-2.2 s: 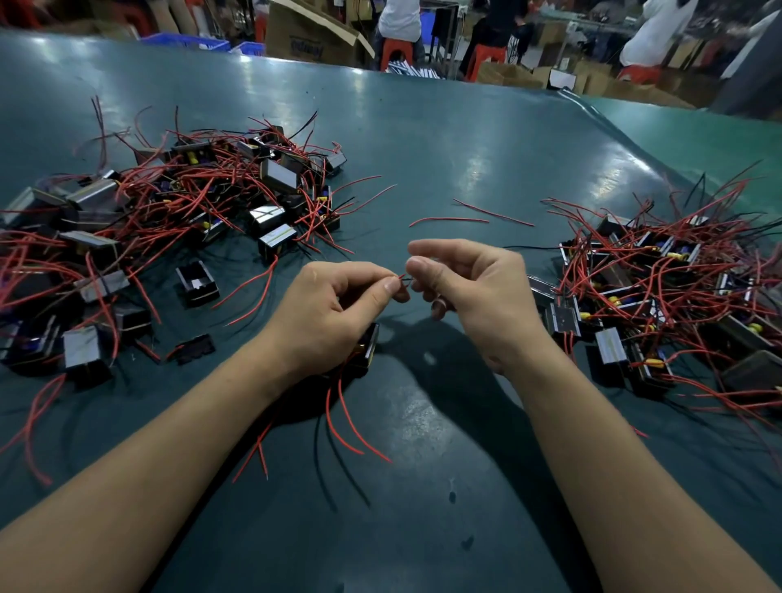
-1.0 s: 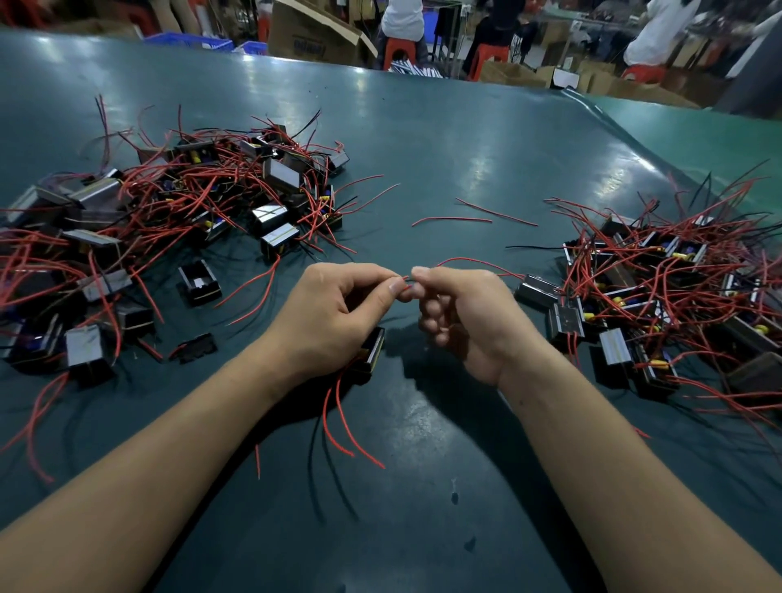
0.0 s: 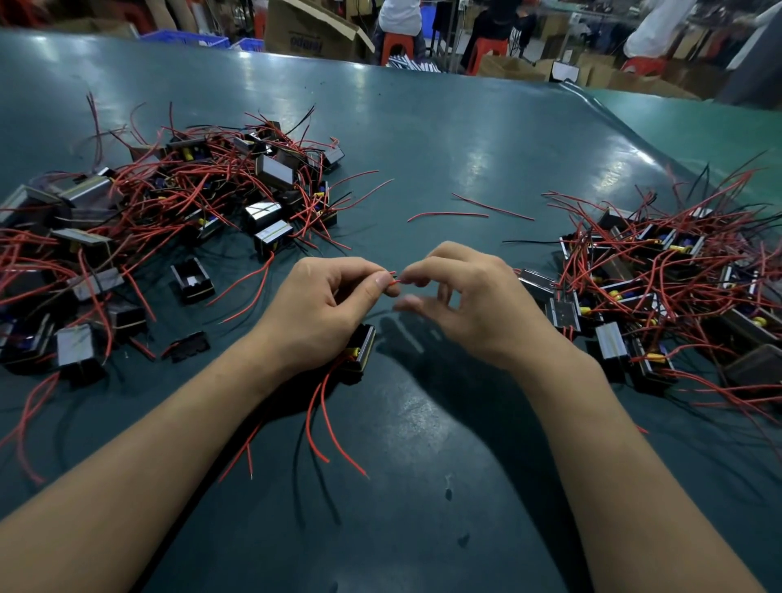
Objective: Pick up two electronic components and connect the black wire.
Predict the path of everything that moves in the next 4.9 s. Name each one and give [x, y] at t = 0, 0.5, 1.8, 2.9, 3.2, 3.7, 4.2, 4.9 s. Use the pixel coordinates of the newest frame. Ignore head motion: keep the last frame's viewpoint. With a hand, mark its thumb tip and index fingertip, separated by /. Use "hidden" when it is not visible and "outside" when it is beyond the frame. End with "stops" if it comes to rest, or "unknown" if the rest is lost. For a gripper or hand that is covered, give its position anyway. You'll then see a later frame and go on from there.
black component with red and black wires: [359, 350] [367, 351] hidden [530, 300] stops
black and silver component with wires: [536, 285] [536, 285] hidden [399, 274] [423, 265] [429, 257] [465, 265] [477, 259]
black component with yellow part and wires: [272, 236] [272, 236] [272, 236] hidden hidden [302, 241] [339, 321] [329, 310]
left hand: [386, 274]/[398, 291] [398, 275]/[409, 290] [332, 250]/[328, 267] [337, 257]/[335, 242] [302, 256]/[291, 228] [302, 255]/[286, 241] [305, 278]/[294, 277] [320, 271]/[319, 274]
right hand: [395, 296]/[399, 284] [408, 267]/[425, 287] [496, 256]/[494, 235] [387, 279]/[410, 255] [402, 260]/[429, 254] [408, 255]/[434, 245] [485, 249]/[483, 247] [508, 243]/[493, 231]

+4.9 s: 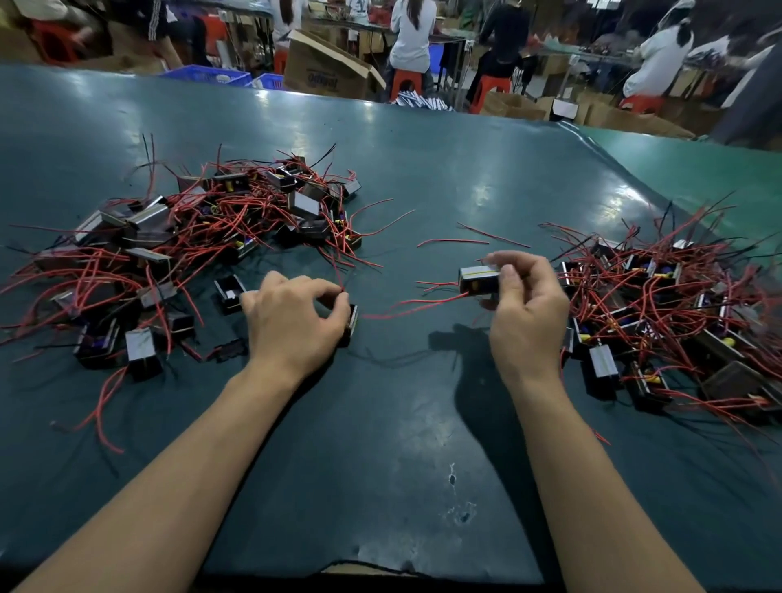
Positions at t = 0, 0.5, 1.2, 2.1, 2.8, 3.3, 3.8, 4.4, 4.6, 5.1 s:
black and silver component with wires: [480, 280] [420, 358] [408, 363] [411, 377] [395, 385] [384, 387] [387, 388] [376, 386] stops
black component with yellow part and wires: [349, 323] [387, 339] [381, 359] [374, 351] [385, 351] hidden hidden hidden hidden hidden
left hand: [344, 288]/[343, 291] [387, 316]/[375, 316] [395, 315]/[393, 310] [384, 315]/[382, 313] [396, 307]/[397, 300] [390, 314]/[395, 306] [397, 313]/[405, 311] [386, 313]/[393, 305] [385, 314]/[392, 304] [389, 314]/[398, 309]
right hand: [507, 268]/[494, 257] [408, 314]/[472, 240] [410, 302]/[416, 263] [412, 298]/[415, 279] [406, 288]/[401, 281] [416, 294]/[420, 315] [431, 290]/[431, 317] [405, 300]/[415, 304] [406, 307]/[420, 315] [412, 297]/[427, 311]

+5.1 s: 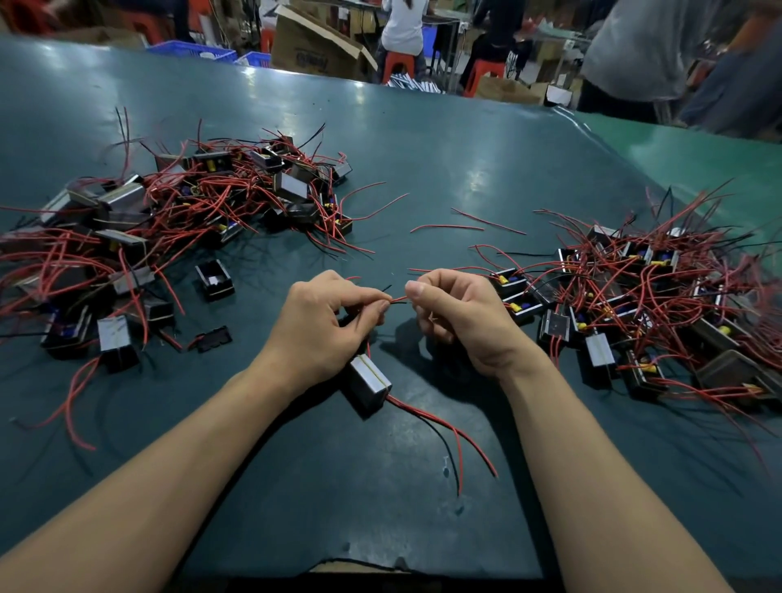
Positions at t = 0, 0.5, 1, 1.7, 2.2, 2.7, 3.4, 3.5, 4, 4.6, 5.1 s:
black and silver component with wires: [369, 379] [363, 379] [351, 394] [353, 391] [353, 401] [353, 405] [352, 392] [353, 392] [350, 393] [340, 406] [349, 398]
left hand: [381, 301]/[390, 295] [376, 293]/[380, 275] [389, 300]/[399, 288] [380, 296]/[391, 294] [385, 312]/[395, 317] [382, 312]/[389, 320] [382, 292]/[392, 291] [382, 293]/[391, 294] [373, 292]/[382, 299] [375, 310]/[387, 311] [375, 306]/[378, 317]
right hand: [404, 283]/[420, 298] [408, 275]/[411, 284] [391, 287]/[394, 292] [387, 293]/[385, 290] [395, 310]/[396, 312] [428, 290]/[434, 293] [389, 300]/[393, 301] [392, 293]/[396, 295] [394, 293]/[394, 294] [387, 304]/[387, 307] [384, 298]/[397, 311]

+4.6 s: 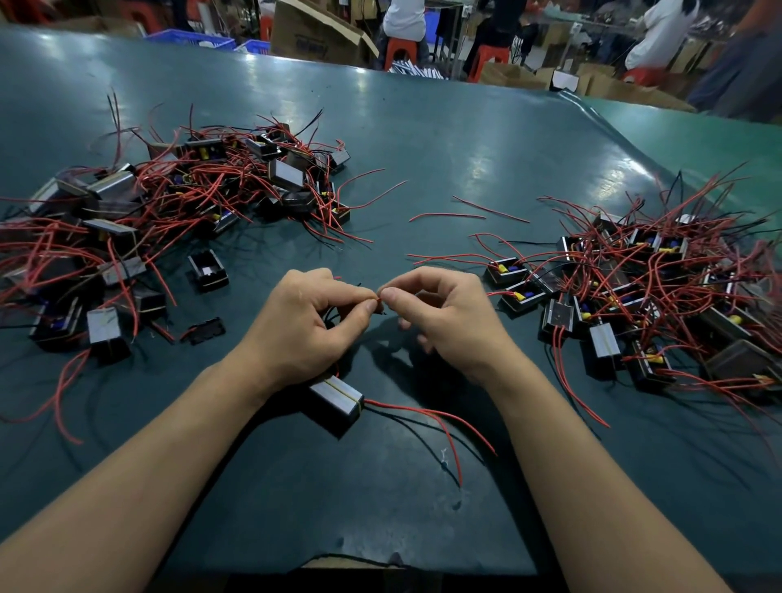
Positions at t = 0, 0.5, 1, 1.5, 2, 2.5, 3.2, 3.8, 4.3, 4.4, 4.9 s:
black and silver component with wires: [335, 399] [344, 390] [340, 397] [345, 394] [346, 387] [350, 390] [354, 374] [349, 371] stops
left hand: [370, 301]/[383, 302] [371, 297]/[374, 307] [371, 302]/[379, 308] [373, 295]/[386, 299] [367, 288]/[378, 291] [381, 292]/[392, 290] [347, 275]/[353, 270] [372, 293]/[381, 287] [383, 299]/[381, 296] [383, 304]/[379, 302] [380, 305]/[375, 306]
right hand: [383, 294]/[383, 297] [380, 287]/[394, 301] [386, 297]/[386, 294] [383, 280]/[381, 308] [390, 297]/[380, 270] [392, 270]/[389, 300] [395, 294]/[398, 286] [386, 294]/[384, 292] [385, 299]/[396, 299] [384, 307]/[396, 309] [413, 293]/[419, 300]

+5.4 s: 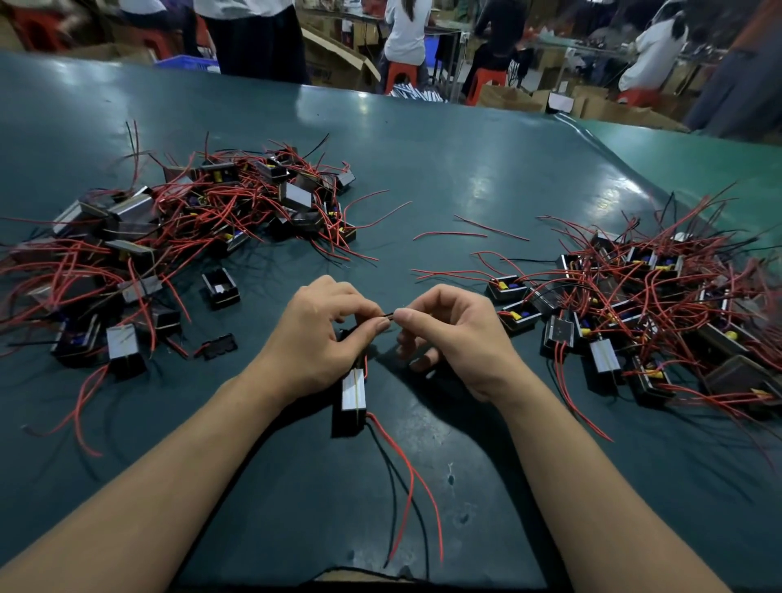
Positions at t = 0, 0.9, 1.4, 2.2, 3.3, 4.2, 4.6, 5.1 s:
black and silver component with wires: [353, 394] [353, 393] [351, 392] [354, 391] [357, 402] [357, 395] [358, 401] [402, 378]
left hand: [386, 322]/[384, 321] [381, 321]/[381, 320] [377, 316]/[376, 318] [389, 313]/[392, 300] [388, 317]/[399, 316] [385, 313]/[392, 312] [391, 316]/[397, 313] [339, 251]/[347, 241]
right hand: [396, 315]/[408, 319] [403, 317]/[410, 319] [410, 309]/[423, 318] [401, 312]/[399, 312] [398, 308]/[398, 313] [407, 311]/[409, 293] [403, 300]/[415, 319] [457, 268]/[446, 289]

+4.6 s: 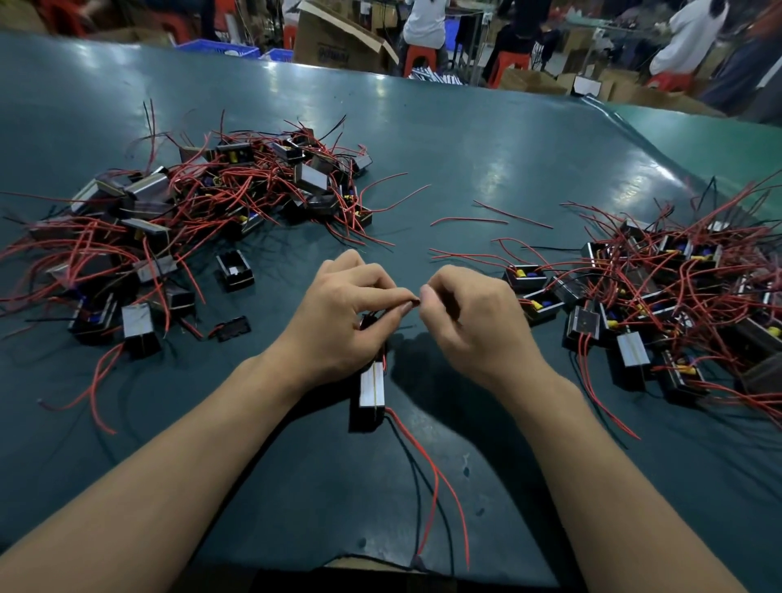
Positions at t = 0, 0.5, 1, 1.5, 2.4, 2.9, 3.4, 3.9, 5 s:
black and silver component with wires: [371, 389] [417, 366] hidden hidden [607, 292] stops
empty black plastic case: [235, 269] [235, 269] [235, 269] [235, 269] [235, 269] [295, 269] [350, 268] [342, 271] [401, 285]
black component with yellow and blue parts: [248, 223] [248, 223] [248, 223] [248, 223] [248, 223] [248, 223] [248, 223] hidden [360, 327]
left hand: [407, 303]/[413, 300] [355, 233]/[364, 224] [323, 236]/[334, 250] [315, 231]/[332, 242] [380, 272]/[354, 250] [331, 265]/[265, 244] [335, 250]/[298, 243] [287, 243]/[239, 211] [345, 268]/[327, 287]
right hand: [421, 286]/[432, 307] [477, 254]/[465, 276] [363, 322]/[381, 297] [385, 302]/[389, 284] [392, 284]/[414, 264] [400, 286]/[413, 277] [401, 289]/[414, 277] [404, 288]/[414, 283] [400, 294]/[421, 309]

